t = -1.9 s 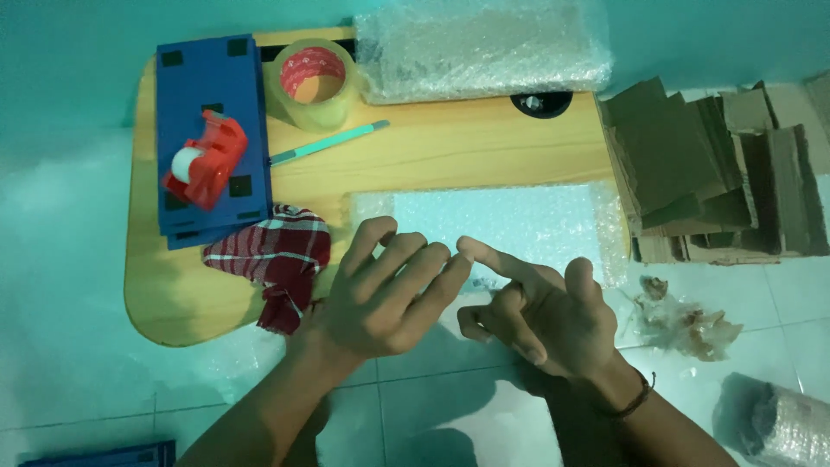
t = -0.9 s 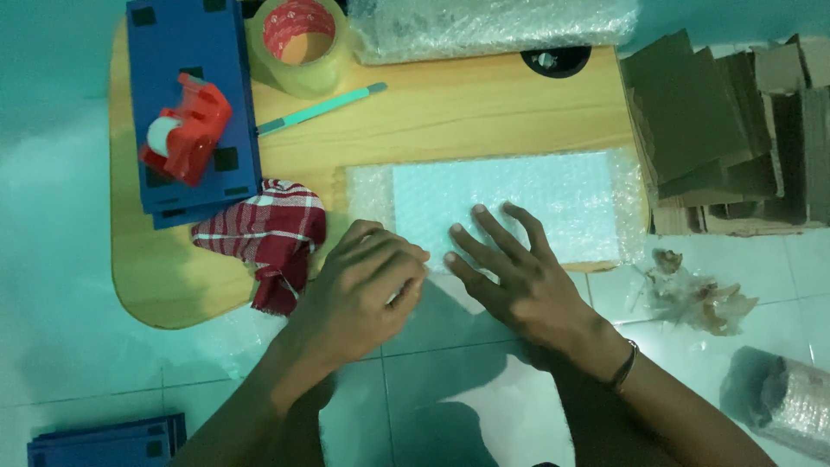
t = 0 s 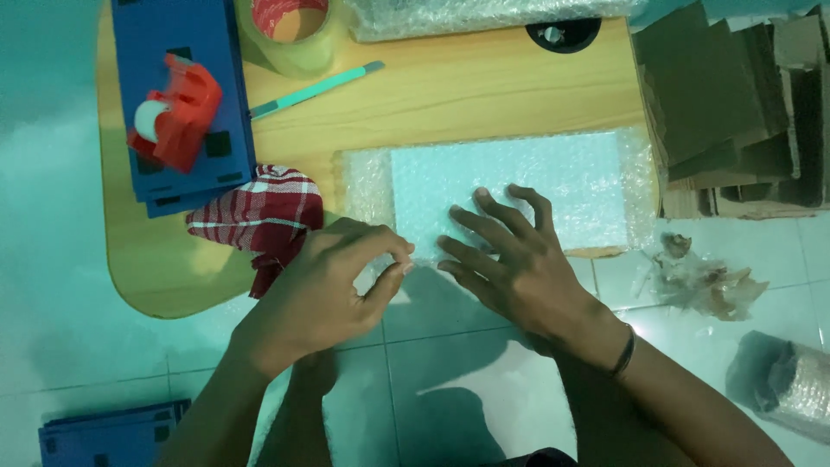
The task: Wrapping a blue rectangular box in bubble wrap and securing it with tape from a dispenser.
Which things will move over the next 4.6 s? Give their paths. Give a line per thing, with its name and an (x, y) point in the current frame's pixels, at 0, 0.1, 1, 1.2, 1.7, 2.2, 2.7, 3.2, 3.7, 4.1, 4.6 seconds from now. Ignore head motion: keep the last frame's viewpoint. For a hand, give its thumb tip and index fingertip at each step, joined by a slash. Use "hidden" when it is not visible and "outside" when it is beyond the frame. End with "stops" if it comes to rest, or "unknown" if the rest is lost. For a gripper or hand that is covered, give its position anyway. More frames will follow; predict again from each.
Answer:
light blue box in bubble wrap: (503, 197) (502, 198) (501, 197) (501, 198) (503, 195) (509, 193) (507, 201) (537, 195) (534, 197) stops
strip of clear tape: (425, 263) (425, 264) (425, 265) (418, 256) (404, 244) hidden hidden hidden hidden hidden hidden
left hand: (397, 273)/(405, 259) (394, 273)/(403, 258) (397, 268)/(399, 255) (398, 256)/(392, 245) (382, 254)/(383, 242) (395, 248)/(388, 228) (559, 241)/(569, 243) (587, 255)/(585, 262) (577, 260)/(577, 263) (588, 276)/(576, 265) (585, 255)/(596, 263)
right hand: (450, 270)/(443, 241) (452, 273)/(444, 241) (451, 273)/(451, 247) (455, 271)/(453, 248) (538, 262)/(537, 214) (559, 276)/(571, 246) (577, 267)/(591, 248) (591, 249)/(609, 241) (588, 253)/(612, 241) (585, 261)/(609, 245) (584, 274)/(606, 256)

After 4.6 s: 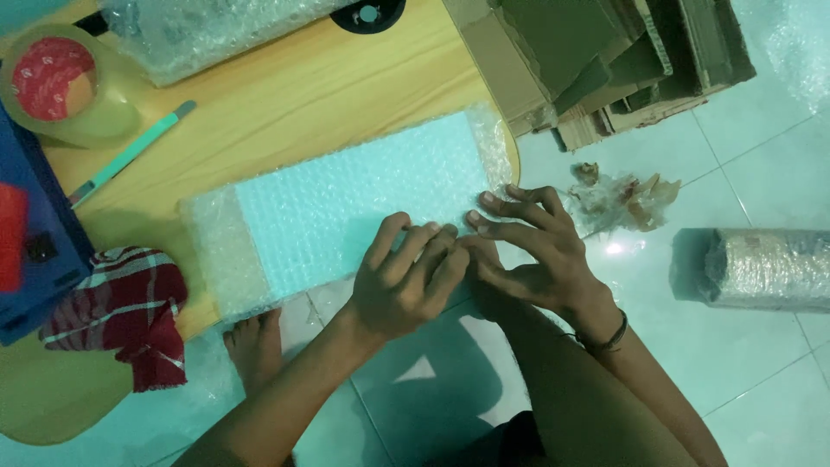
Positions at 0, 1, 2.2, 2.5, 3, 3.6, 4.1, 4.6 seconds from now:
light blue box in bubble wrap: (359, 206) (362, 212) (333, 222) (327, 224) (341, 237) (324, 248) (262, 258) (301, 317)
left hand: (459, 234)/(468, 240) (465, 241)/(457, 254) (301, 282)/(289, 214) (264, 288)/(248, 210) (235, 300)/(171, 256) (262, 318)/(183, 259) (191, 264)/(204, 282) (183, 215)/(201, 230)
right hand: (468, 251)/(473, 230) (506, 265)/(528, 246) (366, 266)/(359, 176) (366, 277)/(366, 176) (343, 222)/(359, 119) (207, 205)/(234, 186) (273, 214)/(278, 189) (322, 177)/(304, 173)

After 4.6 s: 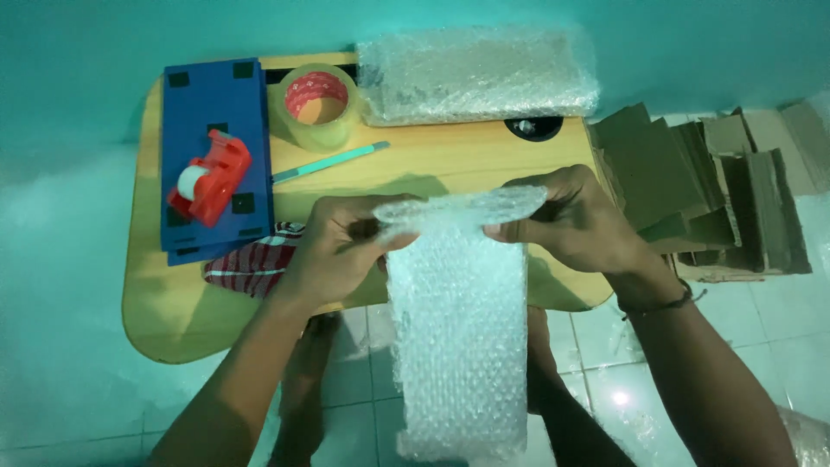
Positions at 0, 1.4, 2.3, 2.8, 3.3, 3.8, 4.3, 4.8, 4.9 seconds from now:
red tape dispenser: (209, 178) (209, 178) (209, 178) (209, 178) (209, 178) (209, 178) (214, 176) (460, 224) (452, 223)
left hand: (410, 223)/(410, 237) (415, 235)/(422, 216) (413, 230)/(420, 220) (412, 226)/(419, 226) (394, 245)/(424, 228) (407, 276)/(410, 242) (242, 204)/(168, 168) (457, 257)/(439, 213) (444, 254)/(431, 217)
right hand: (505, 229)/(496, 222) (483, 212)/(464, 207) (473, 231)/(463, 206) (479, 237)/(464, 228) (480, 240)/(458, 234) (474, 251)/(445, 230) (471, 253)/(443, 236) (470, 255)/(466, 241) (473, 254)/(464, 240)

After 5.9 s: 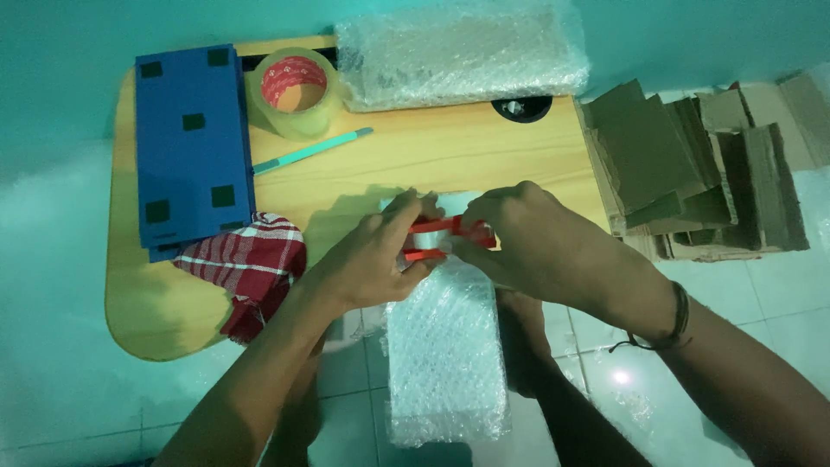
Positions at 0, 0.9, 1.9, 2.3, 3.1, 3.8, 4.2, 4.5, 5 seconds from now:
red tape dispenser: (445, 239) (445, 239) (446, 241) (448, 241) (439, 234) (347, 149) (354, 157) stops
strip of clear tape: hidden (499, 235) (494, 239) (497, 239) (539, 122) (485, 171) (477, 179) (481, 180) (428, 153)
left hand: (425, 264)/(425, 216) (434, 261)/(424, 224) (432, 267)/(428, 225) (432, 271)/(426, 228) (436, 262)/(426, 221) (357, 176)/(322, 150) (460, 180)/(465, 149) (471, 181)/(467, 183) (424, 154)/(417, 165)
right hand: (462, 253)/(468, 231) (511, 237)/(513, 246) (488, 238)/(494, 246) (491, 238)/(498, 246) (509, 203)/(538, 129) (476, 235)/(486, 170) (476, 239)/(478, 180) (477, 239)/(480, 181) (468, 254)/(498, 165)

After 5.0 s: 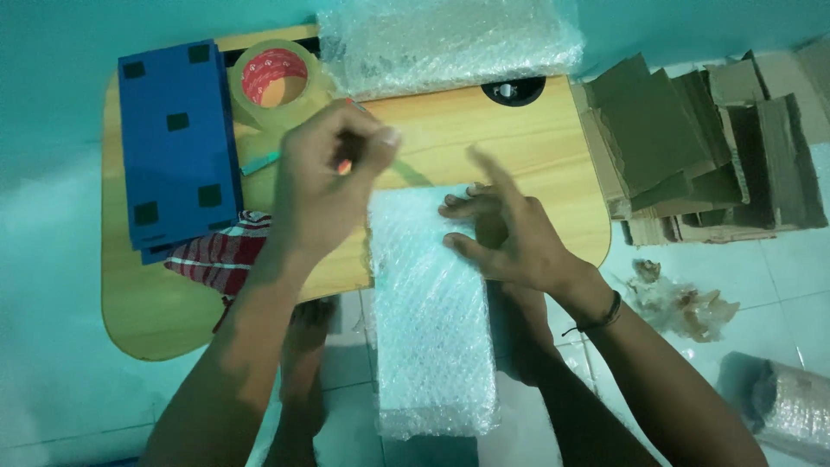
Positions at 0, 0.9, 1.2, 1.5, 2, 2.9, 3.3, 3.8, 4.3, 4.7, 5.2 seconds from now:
light blue box in bubble wrap: (432, 309) (432, 306) (434, 308) (434, 307) (431, 306) (432, 308) (430, 308) (428, 310) (421, 296) (437, 262) (438, 258)
strip of clear tape: (398, 137) (411, 221) (419, 227) (438, 240) (418, 209) hidden hidden hidden hidden hidden hidden
left hand: (393, 139)/(388, 150) (392, 252)/(417, 214) (387, 255)/(427, 221) (415, 274)/(443, 230) (417, 221)/(422, 213) (399, 238)/(413, 236) (385, 257)/(420, 233) (381, 253)/(417, 213) (369, 242)/(382, 197) (383, 272)/(380, 240) (331, 173)/(281, 133)
right hand: (454, 240)/(480, 147) (449, 260)/(426, 209) (447, 248)/(421, 206) (447, 254)/(423, 207) (445, 248)/(431, 215) (443, 244)/(422, 214) (443, 249)/(423, 214) (444, 247)/(421, 195) (459, 231)/(503, 140) (481, 213)/(505, 138) (507, 199)/(533, 144)

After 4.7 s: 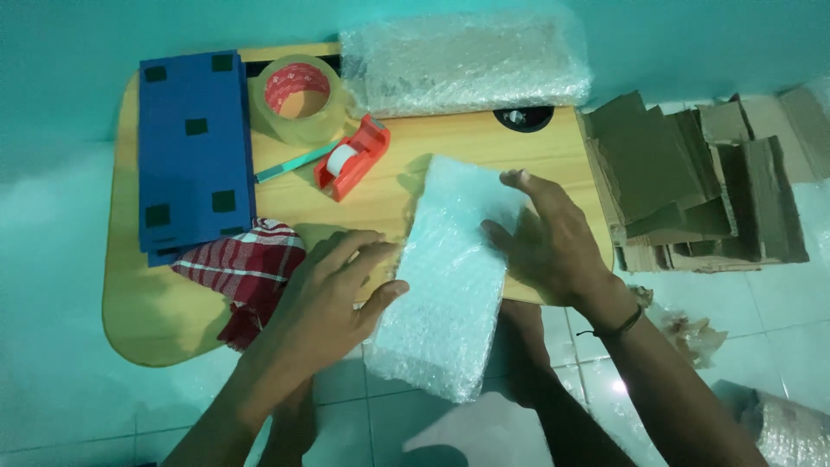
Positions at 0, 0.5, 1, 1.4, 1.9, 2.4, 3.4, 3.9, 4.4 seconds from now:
red tape dispenser: (353, 157) (353, 157) (421, 206) (427, 217) (422, 235) (424, 241) (465, 259) (411, 231) (329, 179)
strip of clear tape: hidden hidden hidden hidden (484, 261) (480, 273) (531, 275) (531, 247) (534, 206)
left hand: (403, 282)/(399, 251) (350, 183)/(304, 142) (366, 242)/(385, 185) (374, 239)/(397, 197) (355, 255)/(381, 194) (354, 255)/(384, 190) (415, 278)/(423, 217) (379, 260)/(372, 202) (313, 216)/(288, 173)
right hand: (493, 230)/(524, 160) (520, 218)/(550, 167) (461, 231)/(463, 161) (457, 266)/(463, 244) (497, 272)/(511, 271) (487, 285)/(506, 282) (529, 274)/(527, 284) (584, 252)/(580, 265) (606, 256)/(538, 224)

